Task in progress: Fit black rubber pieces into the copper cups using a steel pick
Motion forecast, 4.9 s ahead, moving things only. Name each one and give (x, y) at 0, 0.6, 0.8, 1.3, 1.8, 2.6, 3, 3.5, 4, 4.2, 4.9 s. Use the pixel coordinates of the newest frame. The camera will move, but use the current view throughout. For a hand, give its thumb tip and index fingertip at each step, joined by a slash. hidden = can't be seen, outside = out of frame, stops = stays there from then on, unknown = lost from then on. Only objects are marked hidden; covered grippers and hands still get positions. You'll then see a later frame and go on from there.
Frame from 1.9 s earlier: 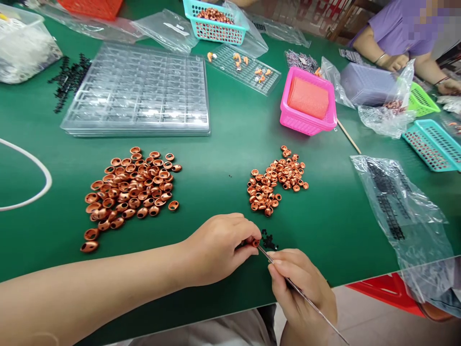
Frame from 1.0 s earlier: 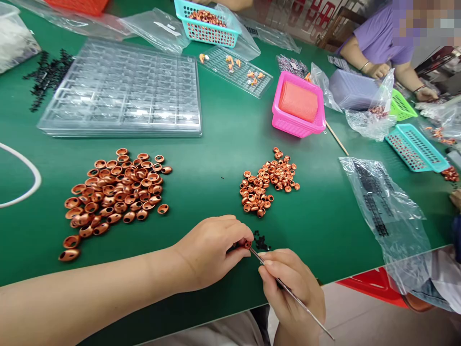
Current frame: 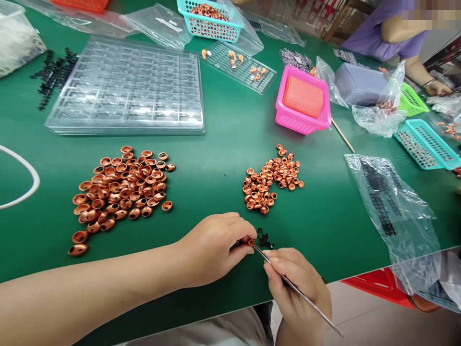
steel tweezers: (297, 289) (296, 290) (297, 291) (300, 292) (302, 292) (301, 295) stops

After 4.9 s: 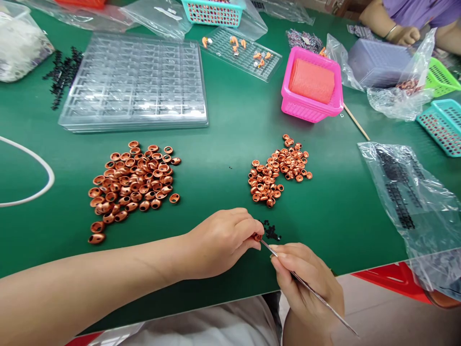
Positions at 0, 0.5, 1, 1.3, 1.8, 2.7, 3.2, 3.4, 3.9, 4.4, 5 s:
steel tweezers: (309, 287) (310, 298) (334, 276) (333, 276) (331, 276) (317, 285) (315, 285) (314, 284) (306, 291) (327, 281) (321, 276)
copper cup: (258, 236) (259, 241) (263, 244) (263, 245) (245, 225) (259, 239) (259, 239) (258, 240) (256, 241) (240, 225) (192, 201)
left hand: (260, 238)/(260, 242) (263, 241)/(263, 246) (265, 253)/(268, 248) (266, 257)/(267, 249) (244, 232)/(248, 230) (261, 243)/(264, 241) (259, 243)/(263, 241) (260, 243)/(265, 240) (258, 240)/(257, 244) (239, 227)/(244, 228) (254, 208)/(254, 203)
right hand: (280, 261)/(281, 260) (279, 266)/(279, 265) (304, 260)/(312, 262) (303, 261)/(312, 262) (300, 261)/(308, 260) (284, 265)/(288, 262) (283, 265)/(285, 262) (282, 265)/(284, 262) (279, 268)/(276, 265) (292, 263)/(298, 264) (290, 260)/(295, 259)

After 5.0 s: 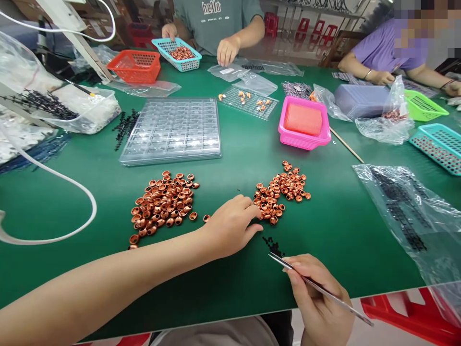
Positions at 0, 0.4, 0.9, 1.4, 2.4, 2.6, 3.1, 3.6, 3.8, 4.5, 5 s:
steel tweezers: (321, 288) (332, 281) (329, 274) (326, 276) (326, 279) (324, 279) (328, 294) (317, 286) (312, 286) stops
copper cup: hidden hidden (258, 242) (259, 242) (259, 241) (259, 240) (260, 246) stops
left hand: (259, 225)/(258, 220) (258, 238)/(256, 243) (260, 248)/(266, 242) (258, 247)/(269, 243) (258, 245)/(269, 241) (259, 246)/(269, 240) (262, 250)/(268, 247) (262, 257)/(260, 251) (263, 259)/(262, 253) (264, 266)/(267, 252) (261, 255)/(265, 251)
right hand: (292, 274)/(295, 271) (306, 270)/(310, 268) (305, 263)/(305, 261) (300, 264)/(300, 261) (300, 265)/(300, 261) (298, 267)/(298, 263) (296, 272)/(299, 270) (289, 271)/(291, 268) (285, 271)/(284, 266) stops

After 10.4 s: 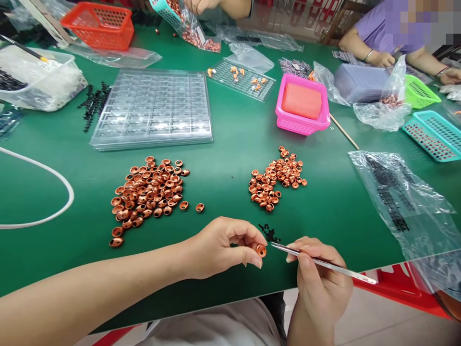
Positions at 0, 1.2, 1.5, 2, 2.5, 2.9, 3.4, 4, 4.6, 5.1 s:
steel tweezers: (323, 262) (320, 267) (319, 266) (319, 267) (335, 270) (319, 260) (330, 260) (324, 259) (329, 278) (310, 273)
copper cup: (261, 250) (208, 215) (207, 214) (206, 211) stops
copper cup: hidden hidden hidden (248, 201) (257, 236) (258, 234) (257, 235) (257, 235) (259, 237) (258, 239)
left hand: (264, 265)/(264, 253) (208, 219)/(213, 216) (243, 209)/(248, 196) (245, 205)/(249, 203) (256, 243)/(260, 239) (257, 240)/(268, 232) (256, 239)/(259, 240) (257, 241)/(264, 238) (261, 244)/(264, 240) (260, 244)/(262, 241)
right hand: (301, 253)/(306, 254) (294, 258)/(299, 256) (292, 258)/(298, 256) (292, 259)/(299, 257) (304, 257)/(310, 256) (294, 252)/(298, 250) (304, 250)/(305, 250) (299, 251)/(300, 249) (294, 259)/(299, 255) (279, 258)/(280, 254)

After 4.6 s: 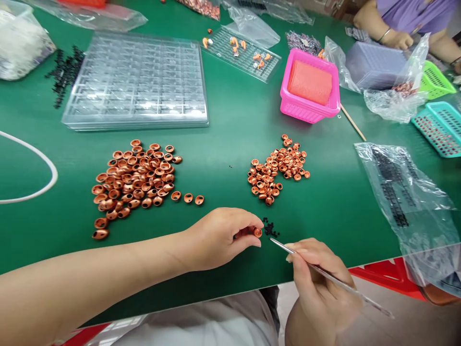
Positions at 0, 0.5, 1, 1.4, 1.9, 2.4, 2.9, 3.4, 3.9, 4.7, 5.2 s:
steel tweezers: (331, 278) (311, 272) (309, 274) (308, 276) (306, 278) (307, 277) (308, 271) (310, 270) (311, 272) (311, 275) (309, 276)
left hand: (259, 239)/(262, 235) (258, 239)/(260, 235) (259, 238)/(261, 234) (256, 238)/(260, 234) (258, 238)/(261, 234) (256, 239)/(259, 234) (258, 238)/(258, 241) (258, 241)/(259, 244) (259, 241)/(260, 239) stops
right hand: (293, 256)/(299, 253) (277, 254)/(279, 251) (277, 254)/(278, 252) (276, 254)/(277, 254) (276, 255)/(277, 253) (275, 254)/(276, 253) (278, 255)/(277, 252) (277, 254)/(277, 253) (276, 254)/(279, 253) (278, 255)/(281, 253) (275, 256)/(277, 254)

